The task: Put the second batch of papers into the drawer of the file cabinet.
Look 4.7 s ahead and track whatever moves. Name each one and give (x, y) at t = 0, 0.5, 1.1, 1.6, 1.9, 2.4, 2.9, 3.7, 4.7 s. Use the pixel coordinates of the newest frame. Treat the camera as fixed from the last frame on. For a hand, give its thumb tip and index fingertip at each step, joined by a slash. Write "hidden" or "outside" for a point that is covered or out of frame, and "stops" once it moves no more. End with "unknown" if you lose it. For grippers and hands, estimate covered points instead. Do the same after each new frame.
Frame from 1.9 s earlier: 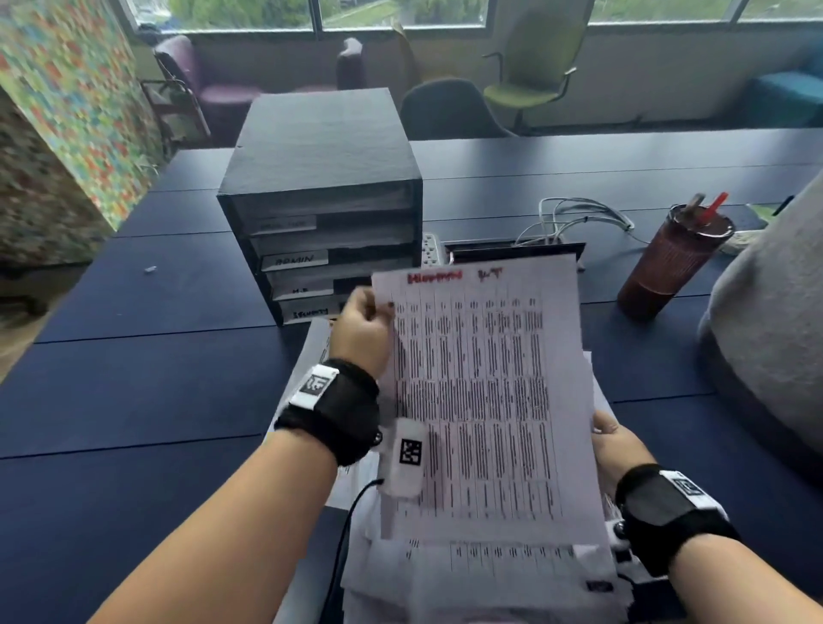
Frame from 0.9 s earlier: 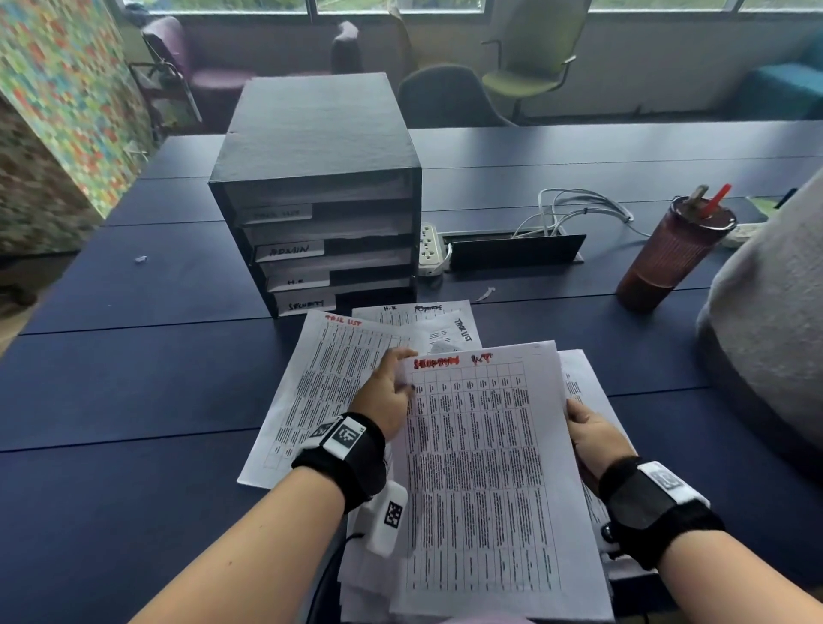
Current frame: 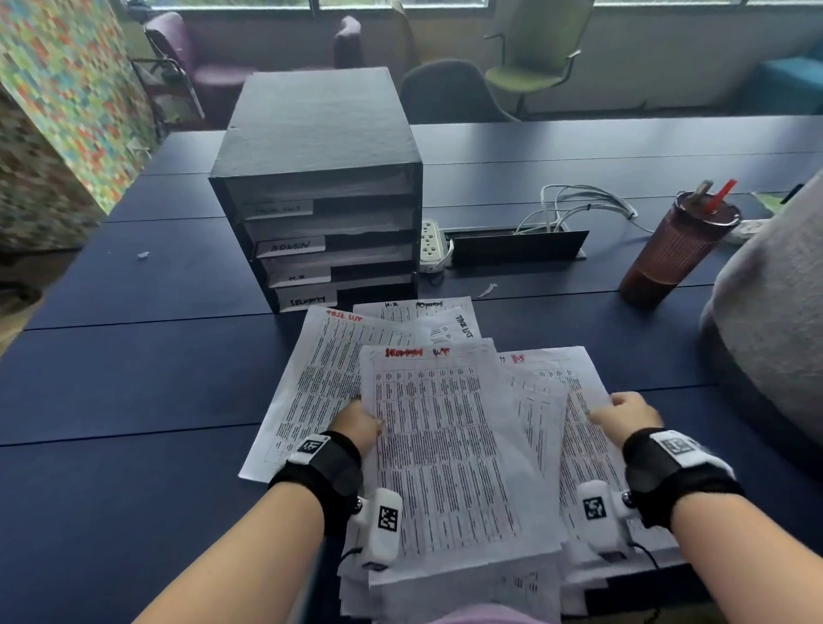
stack of printed papers headed Security: (450, 457) (443, 451) (429, 446) (481, 413) (465, 436) (471, 440) (496, 451) (534, 474) (533, 470)
left hand: (380, 420)/(374, 420) (370, 415)/(372, 412) (355, 416)/(361, 406) (359, 410)/(359, 393) (387, 408)/(394, 388) (385, 391)/(395, 386) (402, 394)/(411, 401) (466, 431)/(465, 429) (447, 411)/(424, 380)
right hand: (585, 416)/(602, 403) (590, 432)/(606, 440) (694, 297)/(690, 289) (563, 354)/(560, 353) (526, 398)/(531, 384) (545, 423)/(533, 397) (558, 422)/(558, 412) (586, 455)/(590, 446) (580, 447)/(585, 445)

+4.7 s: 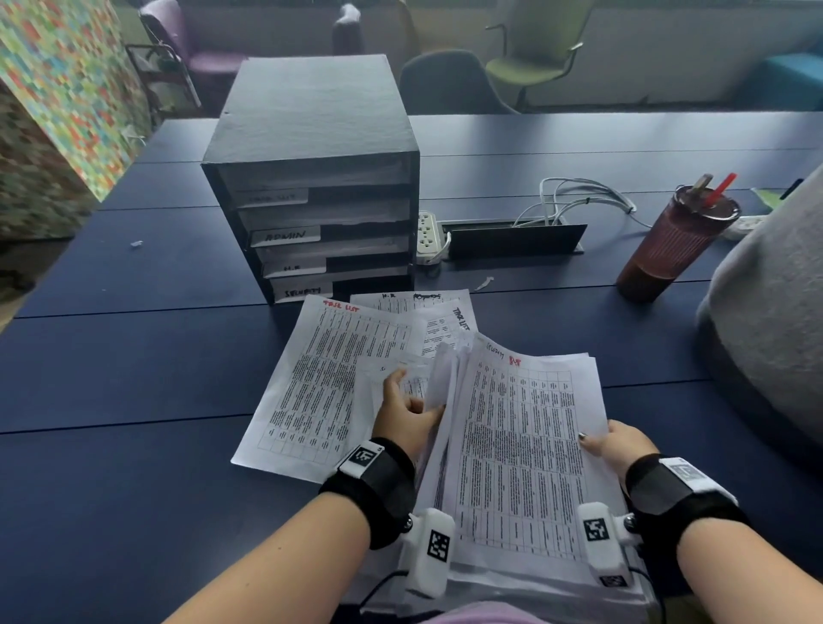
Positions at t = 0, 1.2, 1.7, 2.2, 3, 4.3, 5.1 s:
stack of printed papers headed Security: (527, 463) (531, 439) (471, 434) (491, 459) (523, 463) stops
left hand: (442, 403)/(419, 372) (280, 186)/(277, 175) (389, 358)/(385, 361) (423, 401)/(422, 390) (420, 402)/(395, 393) (406, 407)/(358, 378) (403, 407)/(385, 388)
right hand: (574, 440)/(579, 439) (581, 416)/(585, 403) (535, 408)/(535, 395) (540, 427)/(538, 409) (566, 446)/(567, 434) stops

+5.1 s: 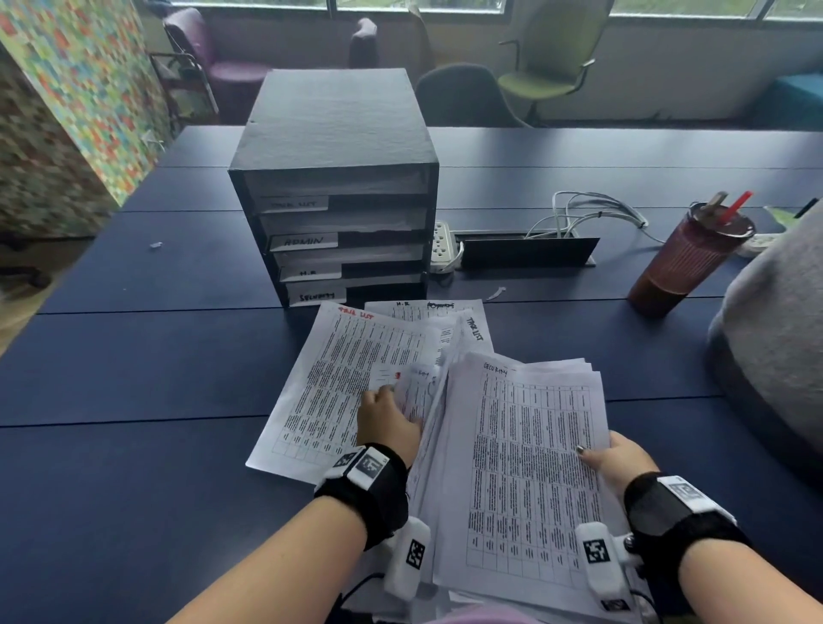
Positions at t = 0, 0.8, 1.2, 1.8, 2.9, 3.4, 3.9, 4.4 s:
stack of printed papers headed Security: (530, 476) (528, 474) (529, 477) (526, 472) (532, 436) (474, 447) (434, 343) (461, 323)
left hand: (414, 413)/(396, 394) (423, 423)/(434, 394) (410, 421)/(442, 382) (342, 302)/(362, 295) (339, 339)/(346, 320) (390, 339)/(392, 324) (361, 324)/(343, 308) (350, 352)/(334, 331)
right hand: (577, 455)/(578, 444) (572, 454)/(574, 444) (572, 450)/(576, 443) (573, 451)/(575, 437) (578, 396)/(581, 379) (526, 410)/(524, 406) (525, 397)/(524, 393) (560, 366)/(561, 346)

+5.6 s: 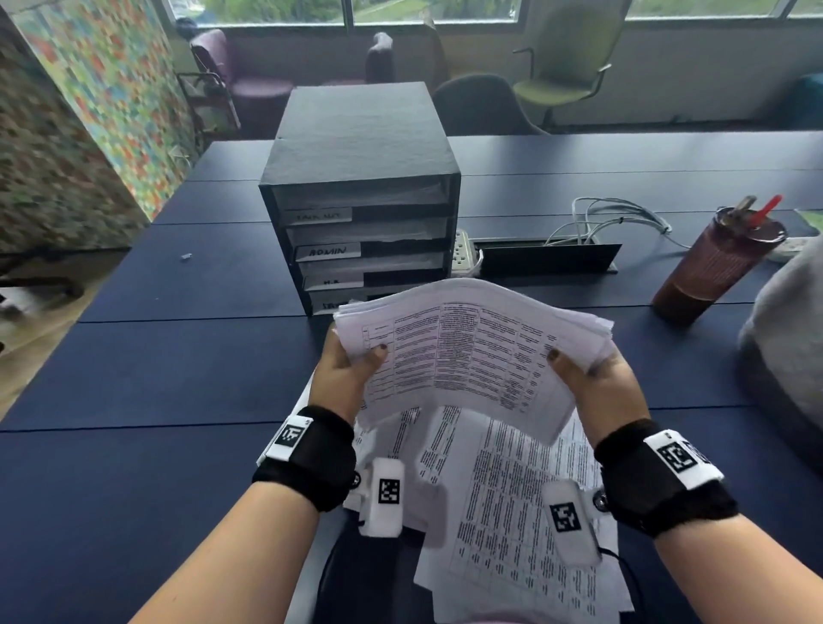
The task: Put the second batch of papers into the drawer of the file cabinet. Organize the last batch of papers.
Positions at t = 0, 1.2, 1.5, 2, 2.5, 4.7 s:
stack of printed papers headed Security: (469, 354) (450, 429) (414, 425) (376, 422) (384, 368) hidden
left hand: (381, 353)/(367, 321) (352, 388)/(354, 369) (311, 378)/(311, 365) (292, 349)/(283, 321) (317, 388)/(324, 380) (339, 303)/(336, 291)
right hand: (546, 348)/(557, 331) (520, 398)/(516, 380) (496, 413)/(492, 405) (444, 436)/(439, 416) (446, 396)/(444, 379) (433, 300)/(430, 304)

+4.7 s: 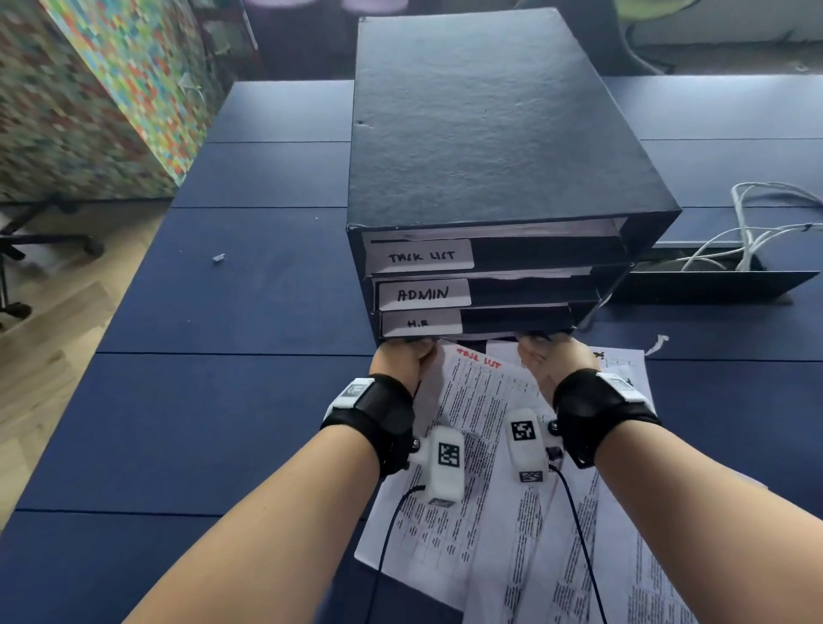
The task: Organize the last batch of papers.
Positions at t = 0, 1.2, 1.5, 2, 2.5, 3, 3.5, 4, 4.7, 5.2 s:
stack of printed papers headed Task List: (675, 540) (642, 567) (603, 572) (590, 578) (610, 573) (628, 585) (627, 572) (593, 575) (597, 568) (589, 557)
printed sheet with red Task List heading: (444, 470) (461, 482) (474, 521) (470, 570) (470, 570) (470, 570) (470, 570) (470, 570) (506, 571) (504, 550)
left hand: (424, 349)/(423, 338) (433, 477)/(423, 471) (442, 513)/(431, 523) (467, 540)/(460, 519) (543, 569)/(539, 566) (523, 528)/(498, 497) (469, 489)/(473, 501) (490, 487)/(479, 472) (479, 512)/(485, 475) (420, 460)/(432, 454)
right hand: (541, 339)/(531, 339) (659, 537)/(699, 476) (618, 544)/(680, 481) (608, 560)/(644, 513) (677, 523)/(701, 542) (690, 546)/(717, 562) (703, 516)/(702, 516) (633, 520)/(629, 514) (637, 523)/(635, 510) (628, 513)/(621, 500)

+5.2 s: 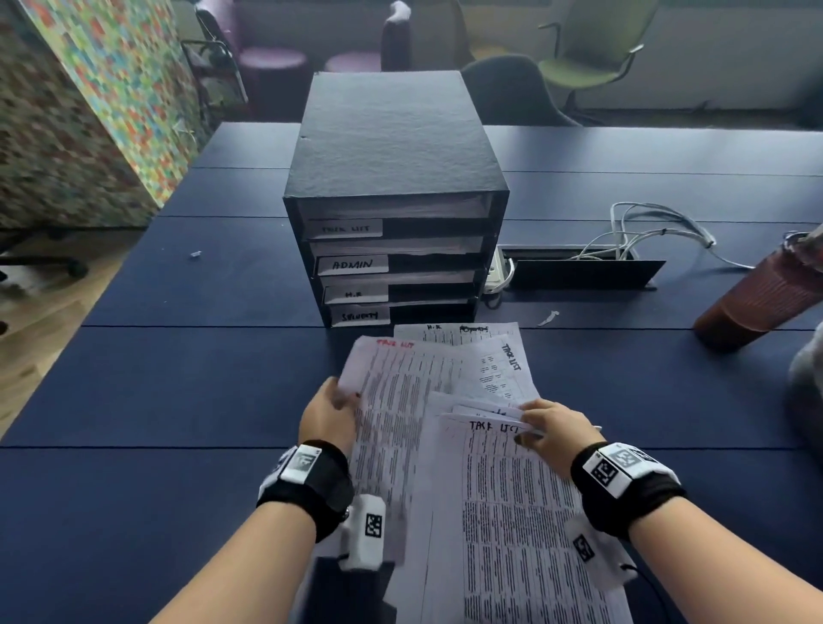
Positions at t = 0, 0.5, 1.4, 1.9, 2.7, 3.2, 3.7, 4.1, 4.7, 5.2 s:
stack of printed papers headed Task List: (514, 515) (515, 523) (505, 490) (496, 496) (494, 497) (493, 473) (482, 497) (489, 503) (443, 420) (444, 385)
printed sheet with red Task List heading: (396, 431) (389, 304) (437, 422) hidden hidden hidden hidden hidden hidden hidden
printed sheet with black Task List heading: (491, 371) (491, 371) (491, 371) (436, 382) (433, 316) (446, 326) (405, 442) (410, 410) (378, 329) hidden
left hand: (349, 394)/(358, 389) (311, 277)/(313, 278) (422, 416)/(443, 406) (397, 378)/(387, 362) (333, 314)/(348, 302) (337, 357)/(347, 362) (369, 485)/(390, 471) (428, 472)/(400, 427) (375, 393)/(368, 361) (363, 354)/(358, 337)
right hand: (512, 432)/(511, 427) (519, 438)/(520, 433) (536, 396)/(533, 351) (533, 410)/(534, 400) (545, 424)/(538, 425) (559, 391)/(561, 377) (556, 403)/(552, 397) (501, 410)/(523, 415) (497, 418)/(500, 411) (503, 383)/(502, 365)

